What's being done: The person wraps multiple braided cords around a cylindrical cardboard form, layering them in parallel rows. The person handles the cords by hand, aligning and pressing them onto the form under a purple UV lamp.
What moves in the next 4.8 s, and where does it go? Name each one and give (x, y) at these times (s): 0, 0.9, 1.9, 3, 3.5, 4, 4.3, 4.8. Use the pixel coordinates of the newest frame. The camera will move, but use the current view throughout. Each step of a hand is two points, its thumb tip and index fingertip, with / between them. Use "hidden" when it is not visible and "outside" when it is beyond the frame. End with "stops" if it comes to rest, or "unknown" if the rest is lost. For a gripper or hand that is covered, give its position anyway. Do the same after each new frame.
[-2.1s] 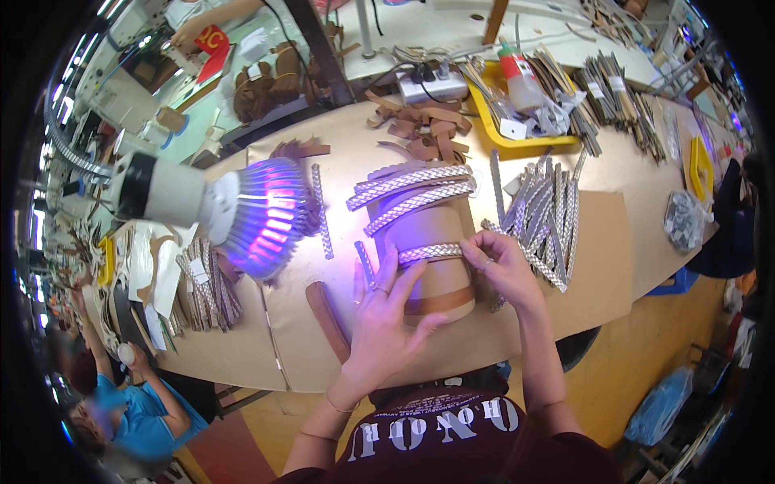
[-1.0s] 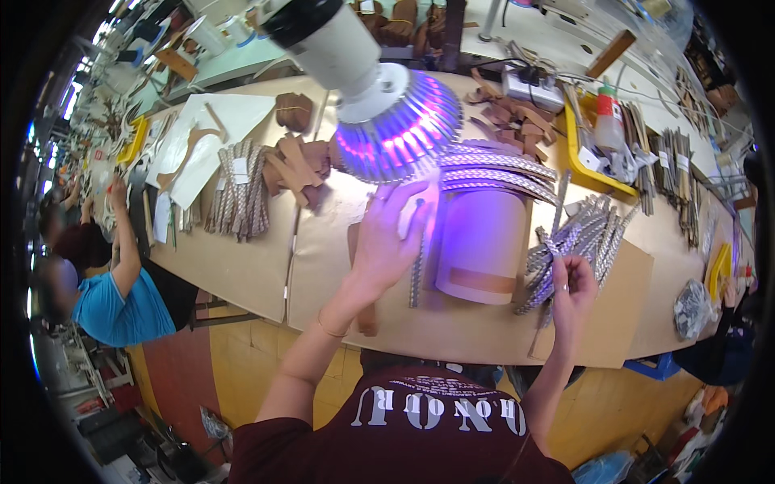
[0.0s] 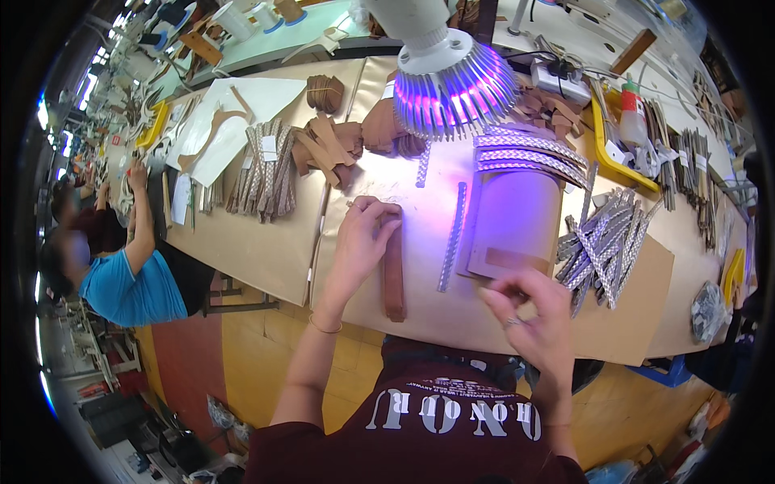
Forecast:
silver braided cord: hidden hidden hidden hidden (661, 278) (669, 315) (664, 322) (625, 237)
brown leather strip: (517, 260) (506, 260) (518, 216) (509, 219) (526, 208) stops
stack of brown leather strips: (394, 266) (407, 256) stops
left hand: (394, 222)/(392, 210) (476, 254)/(474, 229) (473, 204)/(469, 194) (478, 217)/(473, 205) (512, 264)/(521, 222) (594, 222)/(607, 216) (618, 256)/(618, 216) (548, 273)/(559, 248)
right hand: (489, 293)/(497, 284) (526, 285)/(539, 270) (549, 227)/(554, 212) (637, 258)/(634, 262) (676, 275)/(671, 268) (682, 315)/(678, 297) (700, 314)/(708, 301) (665, 218)/(665, 203)

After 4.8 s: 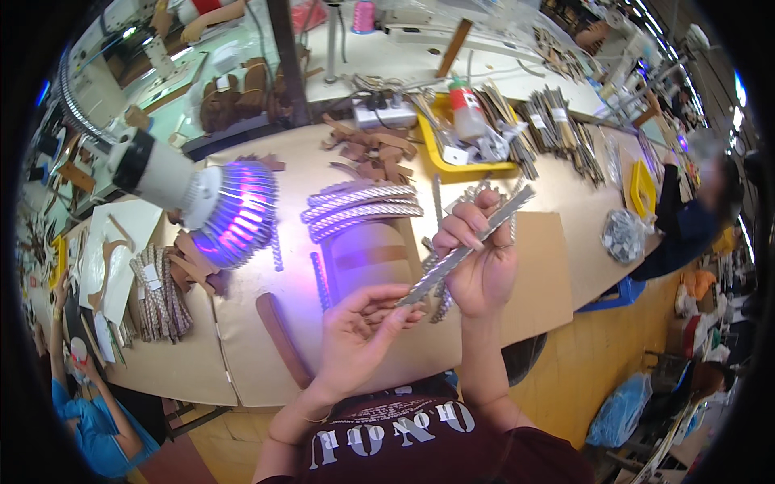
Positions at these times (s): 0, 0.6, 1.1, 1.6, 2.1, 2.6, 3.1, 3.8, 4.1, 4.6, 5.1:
silver braided cord: (466, 248) (339, 221) (368, 217) (316, 301) (368, 257) (365, 257) (362, 258) (361, 259) (373, 255) stops
left hand: (403, 312)/(406, 284) (275, 290)/(273, 274) (286, 267)/(275, 240) (310, 355)/(310, 320) (355, 286)/(350, 267) (383, 301)/(358, 270) (386, 303)/(357, 267) (382, 301)/(345, 264) (388, 300)/(347, 263) (384, 304)/(346, 266) (382, 308)/(342, 266)
right hand: (508, 207)/(499, 196) (370, 203)/(354, 190) (436, 190)/(419, 193) (324, 235)/(309, 239) (394, 258)/(390, 250) (368, 250)/(361, 231) (359, 253)/(356, 234) (361, 253)/(354, 231) (377, 260)/(385, 232) (392, 247)/(422, 244) (399, 249)/(422, 248)

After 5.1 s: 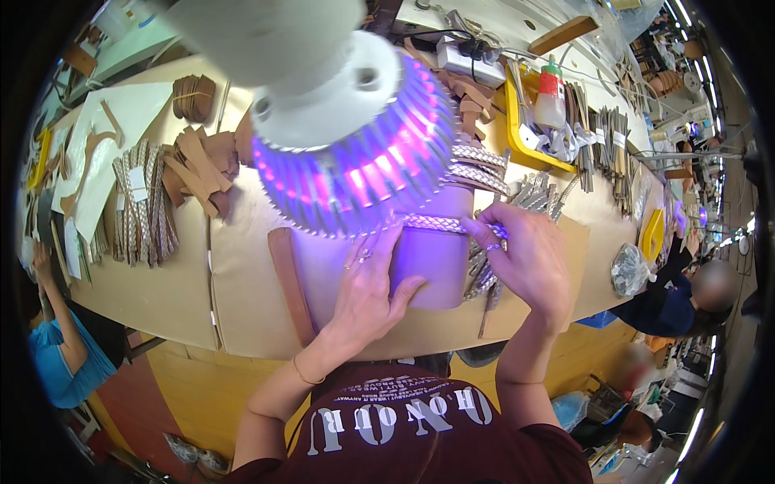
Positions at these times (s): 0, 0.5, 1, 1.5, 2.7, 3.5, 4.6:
left hand: (426, 278)/(394, 220) (435, 297)/(413, 221) (446, 291)/(431, 231) (447, 284)/(433, 231) (446, 293)/(424, 232) (430, 278)/(412, 221) (301, 259)/(279, 241)
right hand: (470, 222)/(488, 227) (456, 224)/(481, 233) (438, 220)/(463, 232) (478, 237)/(489, 244) (457, 233)/(458, 242) (478, 233)/(476, 242) (451, 273)/(457, 266)

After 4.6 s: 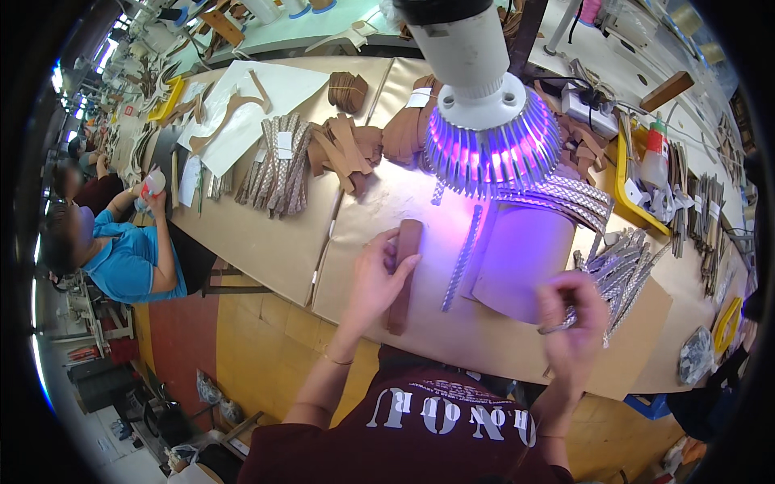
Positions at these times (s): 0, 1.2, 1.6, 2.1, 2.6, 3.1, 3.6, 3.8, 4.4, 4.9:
stack of brown leather strips: (403, 276) (406, 254) (450, 236) (450, 236) (450, 236) (450, 236) (416, 236) (431, 269) (447, 278) (441, 276)
brown leather strip: hidden hidden (537, 321) (510, 325) (533, 249) (538, 240) stops
left hand: (413, 252)/(398, 231) (410, 226)/(411, 223) (447, 261)/(444, 235) (497, 329)/(504, 314) (482, 226)/(479, 226) (464, 222)/(453, 205) (427, 247)/(411, 231) (439, 278)/(423, 254) (446, 283)/(427, 264) (442, 284)/(422, 267)
right hand: (539, 287)/(546, 283) (421, 302)/(422, 300) (521, 343)/(535, 296) (504, 340)/(531, 267) (579, 265)/(595, 234) (589, 258)/(604, 251) (459, 284)/(471, 269) (454, 271)/(470, 251) (457, 284)/(472, 264) (455, 286)/(472, 266)

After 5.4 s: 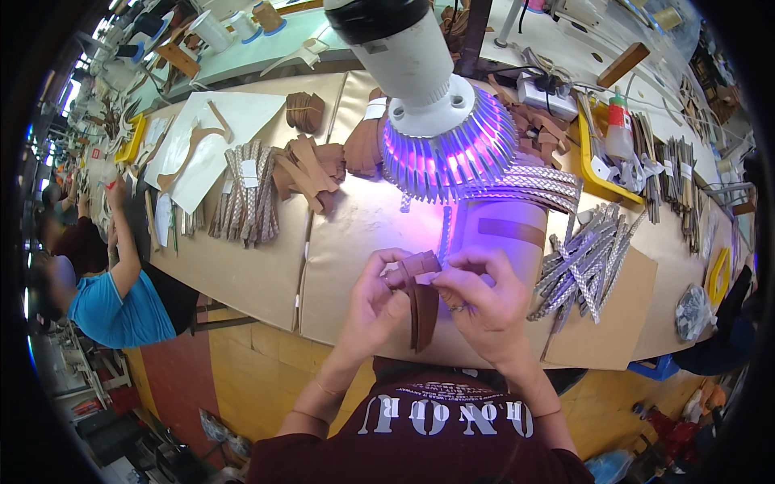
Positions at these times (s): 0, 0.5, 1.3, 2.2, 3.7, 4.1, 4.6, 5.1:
stack of brown leather strips: (419, 290) (413, 307) (372, 260) (372, 260) (360, 239) (352, 237) (408, 266) (408, 266)
brown leather strip: hidden hidden (492, 306) (509, 260) stops
brown leather strip: hidden hidden hidden hidden hidden hidden (514, 336) (501, 290)
left hand: (415, 290)/(412, 263) (398, 271)/(423, 271) (485, 302)/(492, 290) (463, 252)/(457, 243) (351, 241)/(351, 225) (349, 238)/(346, 224) (375, 256)/(370, 234) (460, 281)/(462, 274)
right hand: (438, 288)/(434, 274) (437, 326)/(434, 319) (497, 301)/(504, 258) (567, 249)/(581, 230) (362, 238)/(368, 227) (357, 238)/(358, 225) (511, 339)/(511, 326) (539, 296)/(545, 275)

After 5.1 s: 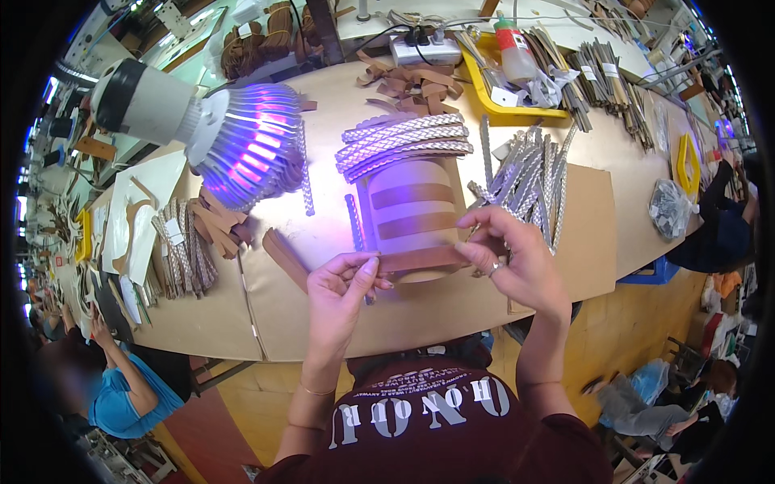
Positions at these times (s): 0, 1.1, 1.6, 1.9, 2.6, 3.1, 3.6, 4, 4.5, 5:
silver braided cord: hidden hidden hidden (557, 215) (568, 180) (594, 194) (475, 187) (429, 187) (392, 264) (386, 202)
left hand: (375, 264)/(379, 256) (351, 248)/(358, 234) (308, 249)/(320, 242) (323, 246)/(333, 240) (363, 266)/(371, 262) (380, 273)/(386, 265) (409, 240)/(405, 208) (391, 279)/(395, 249) (354, 231)/(364, 208) (356, 210)/(363, 194)
right hand: (461, 252)/(461, 228) (574, 207)/(575, 206) (575, 195)/(577, 200) (562, 186)/(562, 195) (578, 169)/(574, 173) (631, 180)/(622, 189) (516, 155)/(510, 168) (411, 172)/(378, 178) (374, 256)/(357, 284) (395, 188)/(406, 183)

